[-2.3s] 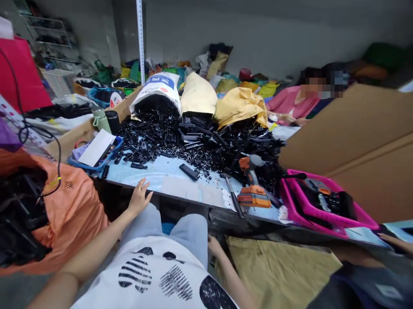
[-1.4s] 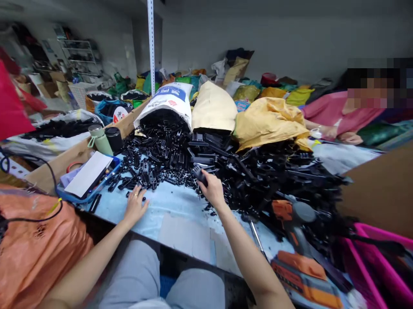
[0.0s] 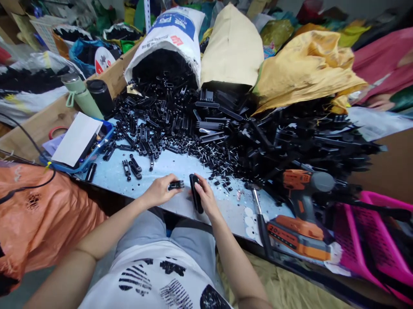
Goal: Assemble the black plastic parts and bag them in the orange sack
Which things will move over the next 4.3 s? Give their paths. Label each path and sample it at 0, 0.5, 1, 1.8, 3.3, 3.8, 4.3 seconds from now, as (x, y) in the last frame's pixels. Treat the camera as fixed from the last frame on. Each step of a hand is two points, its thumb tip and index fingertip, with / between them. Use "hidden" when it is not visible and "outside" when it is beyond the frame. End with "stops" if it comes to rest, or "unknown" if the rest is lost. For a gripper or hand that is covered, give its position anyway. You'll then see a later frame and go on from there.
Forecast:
black plastic channel housing: (196, 194) (200, 187) (197, 192) (187, 198) (172, 190) (178, 190) (180, 190)
short black plastic link: (176, 185) (189, 186) (191, 187) hidden (184, 198) (178, 198) (171, 199)
long black plastic strip: hidden hidden hidden (260, 126) (200, 206) (202, 200) (207, 201)
left hand: (180, 189)/(181, 181) (190, 189)/(195, 181) (191, 185)/(196, 176) (182, 195)/(192, 191) (192, 212)/(189, 193) (194, 197)/(195, 180) (187, 152)/(188, 150)
right hand: (195, 185)/(193, 175) (196, 191)/(193, 177) (196, 187)/(196, 172) (261, 128)/(265, 126) (199, 208)/(204, 205) (202, 203)/(207, 200) (209, 163)/(209, 160)

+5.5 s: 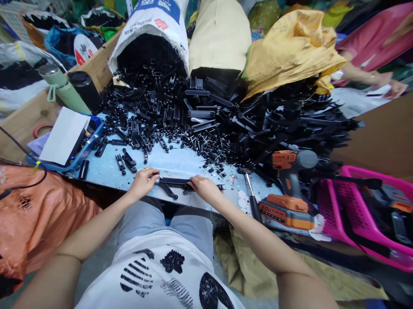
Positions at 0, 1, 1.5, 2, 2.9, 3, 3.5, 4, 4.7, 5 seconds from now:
black plastic channel housing: (174, 181) (177, 182) (167, 183) (167, 180) (182, 185) (183, 187) (185, 231) (192, 187) (175, 150) (175, 150)
long black plastic strip: (201, 191) (198, 193) (207, 194) (209, 206) (210, 194) (213, 195) (210, 242) (199, 191) hidden hidden
black plastic channel housing: hidden hidden hidden hidden hidden hidden hidden hidden (181, 157) (187, 183)
left hand: (158, 175)/(161, 173) (159, 181)/(167, 177) (166, 192)/(163, 195) (170, 191)/(168, 190) (182, 176)/(172, 180) (183, 178)/(173, 181) (178, 220)/(174, 215) (190, 198)/(194, 181) (146, 151)/(141, 151) (156, 168)/(156, 167)
right hand: (189, 183)/(193, 185) (195, 196)/(191, 184) (163, 187)/(158, 179) (169, 191)/(164, 181) (184, 195)/(194, 183) (184, 195)/(191, 184) (222, 239)/(217, 227) (182, 161)/(179, 153) (185, 150)/(181, 143) (181, 188)/(180, 180)

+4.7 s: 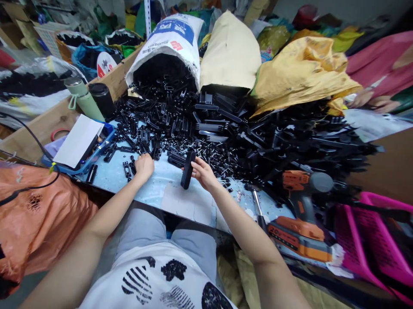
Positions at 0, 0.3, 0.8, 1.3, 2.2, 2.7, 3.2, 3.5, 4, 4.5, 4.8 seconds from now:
black plastic channel housing: (188, 169) (192, 196) (192, 195) (198, 181) (189, 188) (184, 197) (176, 193) (178, 193) (179, 193) (174, 193) (173, 193)
short black plastic link: hidden (164, 173) (185, 183) (189, 179) (180, 194) (175, 205) (186, 186) (186, 194) (185, 206) (188, 198) (186, 196)
long black plastic strip: hidden hidden hidden hidden hidden (258, 137) (204, 200) (202, 214) (204, 212) (212, 208) (209, 205)
left hand: (153, 160)/(148, 159) (162, 177)/(162, 177) (181, 184)/(184, 177) (186, 183)/(189, 174) (176, 186)/(174, 174) (185, 198)/(192, 189) (193, 187)/(189, 177) (186, 201)/(193, 195) (192, 200)/(195, 192) (193, 211)/(190, 193) (191, 207)/(190, 191)
right hand: (193, 162)/(188, 155) (186, 201)/(185, 192) (193, 182)/(189, 173) (192, 186)/(191, 169) (199, 169)/(199, 159) (250, 140)/(254, 133) (200, 207)/(200, 196) (204, 217)/(207, 212) (200, 214)/(206, 211) (201, 209)/(205, 207) (202, 205)/(204, 202)

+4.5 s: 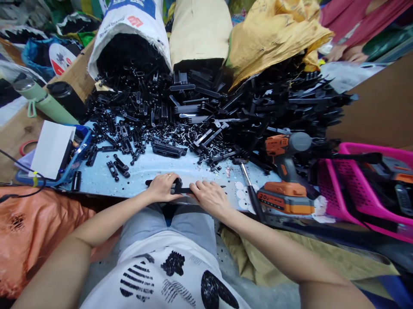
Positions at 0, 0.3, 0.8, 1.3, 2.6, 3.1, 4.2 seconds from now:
black plastic channel housing: (163, 183) (161, 184) (162, 183) (161, 182) (173, 176) stops
short black plastic link: (177, 185) (174, 184) (175, 185) (173, 182) (165, 182) (163, 185) hidden
long black plastic strip: (200, 189) (197, 187) (193, 184) (190, 181) (200, 187) stops
left hand: (183, 196)/(178, 180) (180, 193)/(178, 178) (181, 193)/(179, 179) (181, 190)/(177, 177) (158, 165)/(156, 169) (157, 173)/(155, 175) (184, 193)/(183, 177)
right hand: (190, 193)/(194, 190) (190, 188)/(192, 185) (188, 188)/(189, 181) (188, 185)/(190, 180) (219, 148)/(220, 148) (193, 175)/(190, 175) (248, 182)/(249, 178)

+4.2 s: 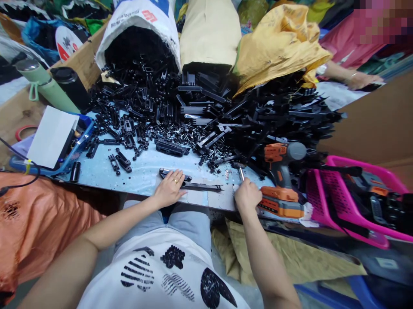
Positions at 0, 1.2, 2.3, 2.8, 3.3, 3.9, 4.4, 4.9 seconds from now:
black plastic channel housing: (176, 176) (181, 176) (192, 255) (171, 168) (171, 154) stops
long black plastic strip: (201, 187) (197, 185) (213, 262) hidden hidden hidden hidden hidden
black plastic channel housing: hidden hidden hidden (197, 127) (193, 119) (188, 173) (190, 180) (189, 175)
left hand: (186, 191)/(185, 176) (184, 182)/(179, 172) (181, 263)/(196, 253) (181, 178)/(185, 161) (147, 137)/(142, 134) (155, 162)/(160, 162) (175, 176)/(178, 165) (180, 177)/(183, 169)
right hand: (246, 185)/(247, 182) (197, 188)/(205, 181) (230, 277)/(195, 238) (194, 130)/(195, 124) (195, 128)/(199, 117) (189, 168)/(202, 160) (190, 170)/(185, 161) (184, 180)/(181, 165)

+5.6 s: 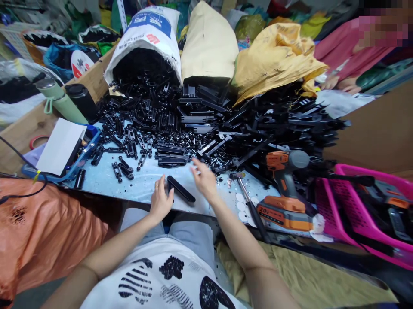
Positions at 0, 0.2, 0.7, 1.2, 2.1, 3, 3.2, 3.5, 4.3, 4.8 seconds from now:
black plastic channel housing: (181, 190) (182, 191) (173, 186) (172, 186) (176, 190) (178, 190) (178, 190) (178, 190) (181, 192) (180, 198)
short black plastic link: (167, 189) (170, 189) (176, 190) (183, 191) hidden (170, 198) (170, 197) (171, 199) hidden hidden
long black plastic strip: (215, 147) (218, 146) (205, 174) (200, 198) (202, 202) (206, 201) (205, 200) (204, 198) (201, 198) (199, 202)
left hand: (171, 187)/(169, 173) (176, 193)/(187, 187) (181, 191)/(184, 186) (189, 204)/(188, 185) (199, 202)/(194, 188) (158, 181)/(163, 181) (157, 182)/(164, 184) (162, 184)/(165, 187) (189, 205)/(189, 188) (181, 191)/(173, 193)
right hand: (196, 165)/(194, 157) (221, 146)/(222, 143) (207, 180)/(203, 172) (195, 201)/(200, 198) (200, 199)/(202, 195) (199, 193)/(196, 196) (197, 193)/(194, 197) (194, 192)/(191, 190) (196, 203)/(191, 191) (196, 203)/(206, 201)

